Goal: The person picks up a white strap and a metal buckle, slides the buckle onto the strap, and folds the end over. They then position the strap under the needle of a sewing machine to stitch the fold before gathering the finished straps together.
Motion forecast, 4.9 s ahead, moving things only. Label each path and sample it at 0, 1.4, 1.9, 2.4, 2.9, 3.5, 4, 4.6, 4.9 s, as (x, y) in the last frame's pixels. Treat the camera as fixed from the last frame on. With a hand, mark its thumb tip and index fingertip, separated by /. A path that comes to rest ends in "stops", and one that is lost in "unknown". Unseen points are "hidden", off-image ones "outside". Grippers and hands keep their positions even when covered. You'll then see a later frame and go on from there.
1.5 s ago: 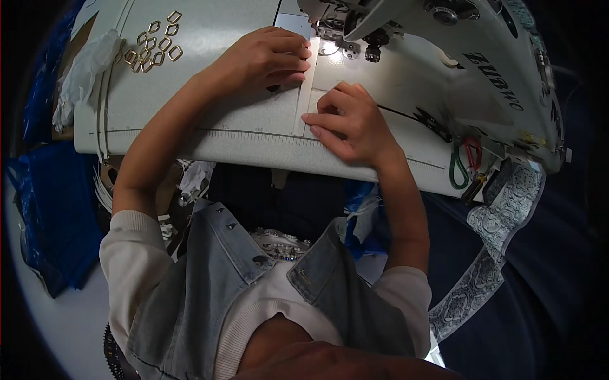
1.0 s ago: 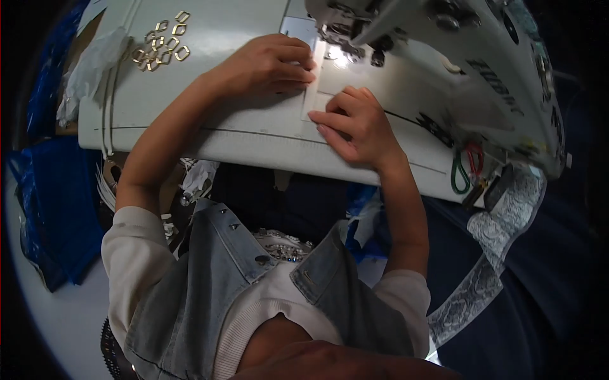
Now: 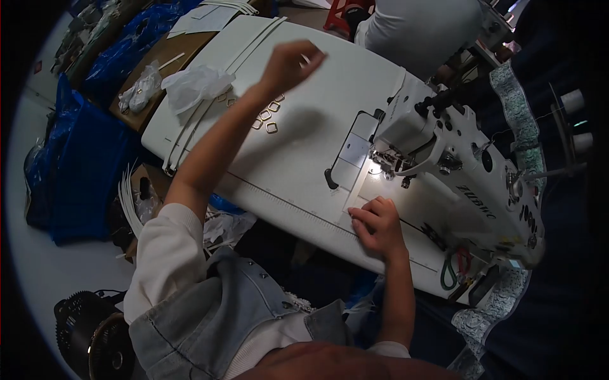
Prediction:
pair of white straps with gold buckles: (217, 84) (190, 98) (179, 156) (171, 229) (236, 207) (236, 209) (235, 208) (210, 188) (215, 214)
crumpled white wrapping sheet: (194, 88) (194, 88) (194, 88) (194, 88) (194, 88) (210, 215) (210, 213) (132, 164) (215, 107)
left hand: (319, 63)/(317, 63) (160, 81)/(160, 74) (167, 157)/(166, 144) (180, 233)/(173, 204) (199, 201)/(203, 202) (248, 220)/(250, 217) (248, 222)/(246, 225) (142, 170)/(148, 163) (187, 85)/(184, 76)
right hand: (358, 222)/(354, 213) (180, 185)/(179, 177) (182, 158)/(181, 141) (150, 203)/(121, 167) (189, 200)/(206, 203) (186, 188)/(202, 190) (183, 183)/(198, 188) (177, 173)/(188, 177) (190, 203)/(197, 218)

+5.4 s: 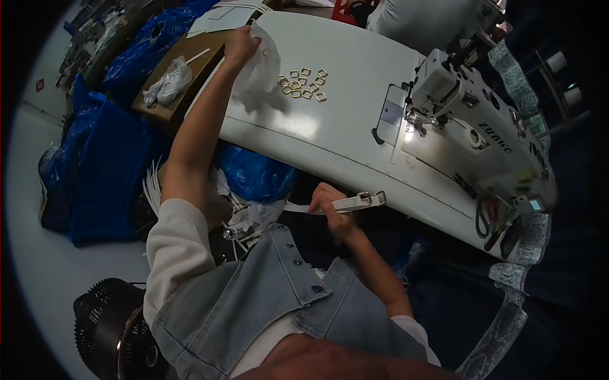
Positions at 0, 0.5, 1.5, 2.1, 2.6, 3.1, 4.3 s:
pair of white straps with gold buckles: (309, 208) (316, 214) (318, 203) (360, 208) (377, 207) (379, 211) (370, 212)
crumpled white wrapping sheet: (258, 66) (277, 60) (187, 136) hidden hidden hidden hidden
left hand: (262, 41)/(255, 36) (265, 26)/(256, 21) (182, 146)/(171, 141) (359, 210)/(361, 202) (374, 211)/(376, 212) (376, 214)/(377, 210) (373, 199)/(382, 203)
right hand: (322, 198)/(316, 211) (320, 206)/(315, 219) (314, 191)/(307, 211) (331, 213)/(330, 225) (393, 217)/(392, 203) (402, 212)/(395, 199) (388, 208)/(388, 207)

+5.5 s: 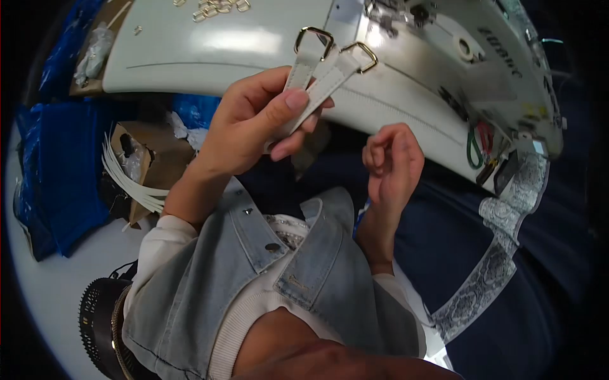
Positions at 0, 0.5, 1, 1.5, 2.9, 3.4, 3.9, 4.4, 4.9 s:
pair of white straps with gold buckles: (304, 95) (535, 61) (551, 249) (525, 245) (505, 238) (496, 229) (492, 239) (493, 234) (512, 235)
right hand: (399, 133)/(376, 140) (519, 122)/(515, 104) (541, 253)/(530, 251) (532, 241)/(520, 241) (515, 221)/(506, 218) (509, 207)/(507, 201) (508, 209)/(508, 201) (505, 218)/(504, 204) (554, 237)/(548, 226)

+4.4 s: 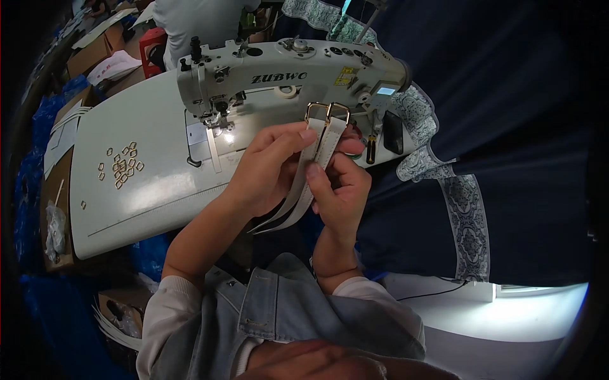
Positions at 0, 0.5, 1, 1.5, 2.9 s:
pair of white straps with gold buckles: (304, 185) (347, 169) (302, 181) (266, 183) (266, 220)
left hand: (309, 131)/(335, 130) (303, 187)/(316, 183) (198, 213)/(205, 210) (173, 151)/(172, 144) (269, 180)/(268, 181)
right hand: (308, 169)/(306, 163) (388, 126)/(377, 128) (457, 144)/(448, 142) (381, 189)/(370, 192) (258, 209)/(252, 221)

